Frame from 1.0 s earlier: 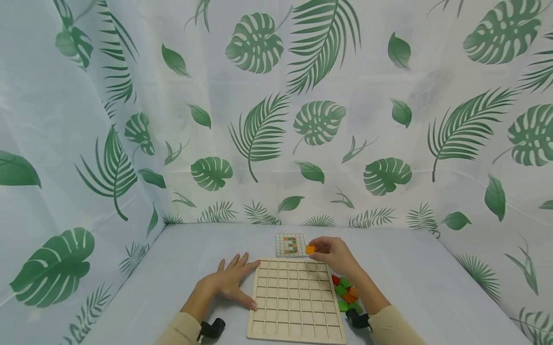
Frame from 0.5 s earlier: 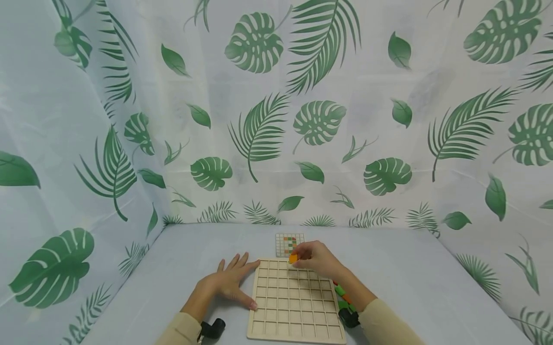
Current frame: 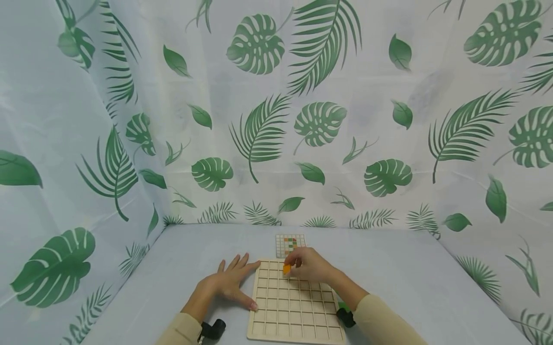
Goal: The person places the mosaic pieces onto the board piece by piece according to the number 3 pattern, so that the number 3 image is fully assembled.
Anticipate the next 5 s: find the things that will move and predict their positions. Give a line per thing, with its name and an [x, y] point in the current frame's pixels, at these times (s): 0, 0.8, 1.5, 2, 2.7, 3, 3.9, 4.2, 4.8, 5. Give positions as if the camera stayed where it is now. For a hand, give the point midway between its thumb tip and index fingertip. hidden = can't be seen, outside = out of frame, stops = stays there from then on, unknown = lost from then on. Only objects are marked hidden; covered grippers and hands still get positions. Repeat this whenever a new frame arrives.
right hand: [295, 269] [290, 274] [290, 273] [292, 266] [317, 252] [324, 254] [344, 269] [352, 279] stops

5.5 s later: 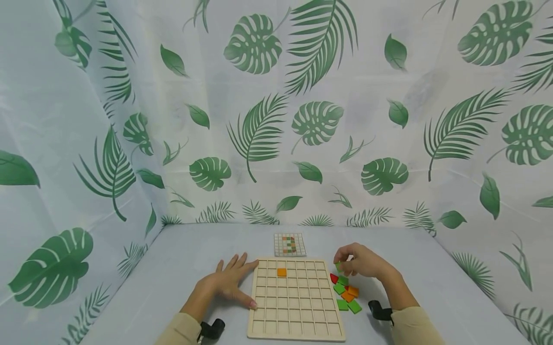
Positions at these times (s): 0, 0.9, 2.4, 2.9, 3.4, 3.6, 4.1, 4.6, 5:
green square tile: [340, 266] [324, 257] [303, 268] [295, 271] [293, 273] stops
right hand: [345, 266] [332, 258] [309, 268] [302, 270] [299, 273] stops

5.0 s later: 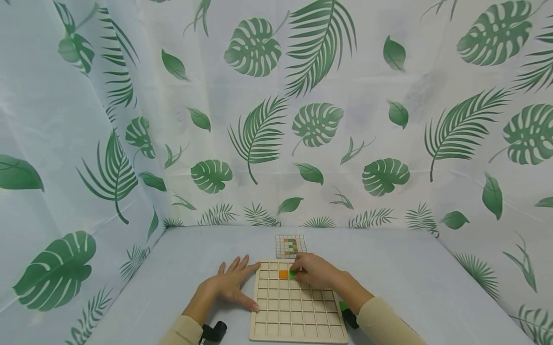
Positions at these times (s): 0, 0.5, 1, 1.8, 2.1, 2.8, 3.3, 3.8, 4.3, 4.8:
red quarter-circle tile: hidden hidden hidden [336, 281] [336, 281] [336, 281] [335, 280] [334, 279] [331, 268] [325, 259]
right hand: [300, 275] [302, 268] [308, 261] [319, 259] [323, 261] [336, 270] [342, 278] [343, 280] [339, 268] [330, 261]

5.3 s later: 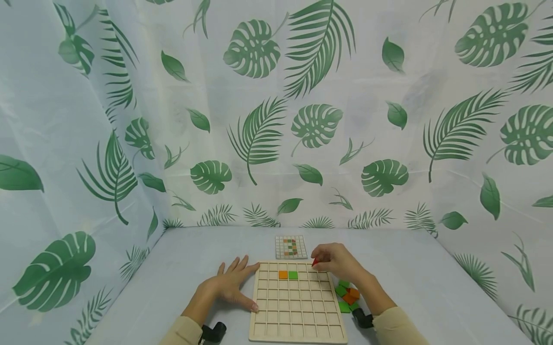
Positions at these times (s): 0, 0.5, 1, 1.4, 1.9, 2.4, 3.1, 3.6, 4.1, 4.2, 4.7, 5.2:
red quarter-circle tile: [315, 262] [307, 269] [302, 273] stops
right hand: [321, 262] [314, 268] [309, 271] [311, 272] [309, 276] [309, 276] [311, 269] [323, 259] [331, 263] [333, 263] [338, 268] [342, 272]

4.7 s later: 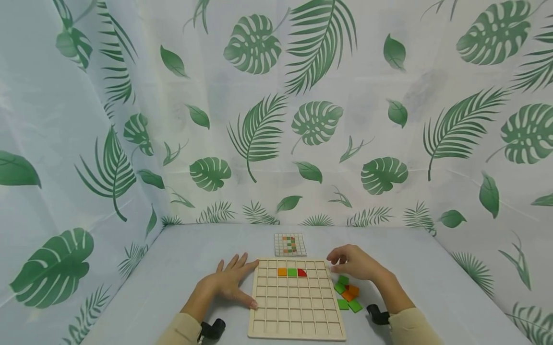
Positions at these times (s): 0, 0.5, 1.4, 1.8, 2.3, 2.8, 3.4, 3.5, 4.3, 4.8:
green square tile: [343, 280] [343, 280] [342, 280] [341, 279] [338, 276] [333, 273] [328, 259] [326, 258] [315, 259] [309, 265]
right hand: [338, 265] [342, 270] [351, 279] [350, 279] [347, 276] [340, 271] [335, 260] [334, 260] [323, 259] [317, 264]

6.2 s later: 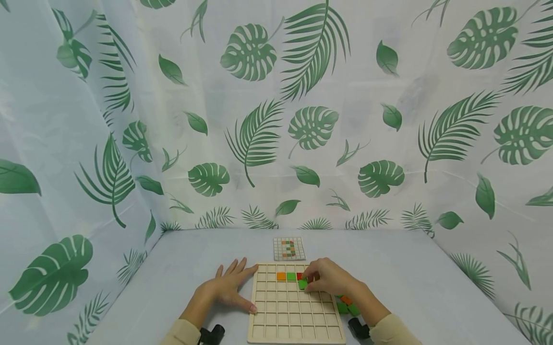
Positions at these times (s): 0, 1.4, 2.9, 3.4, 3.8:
right hand: [311, 284] [310, 286] [332, 272] [340, 276] [350, 283]

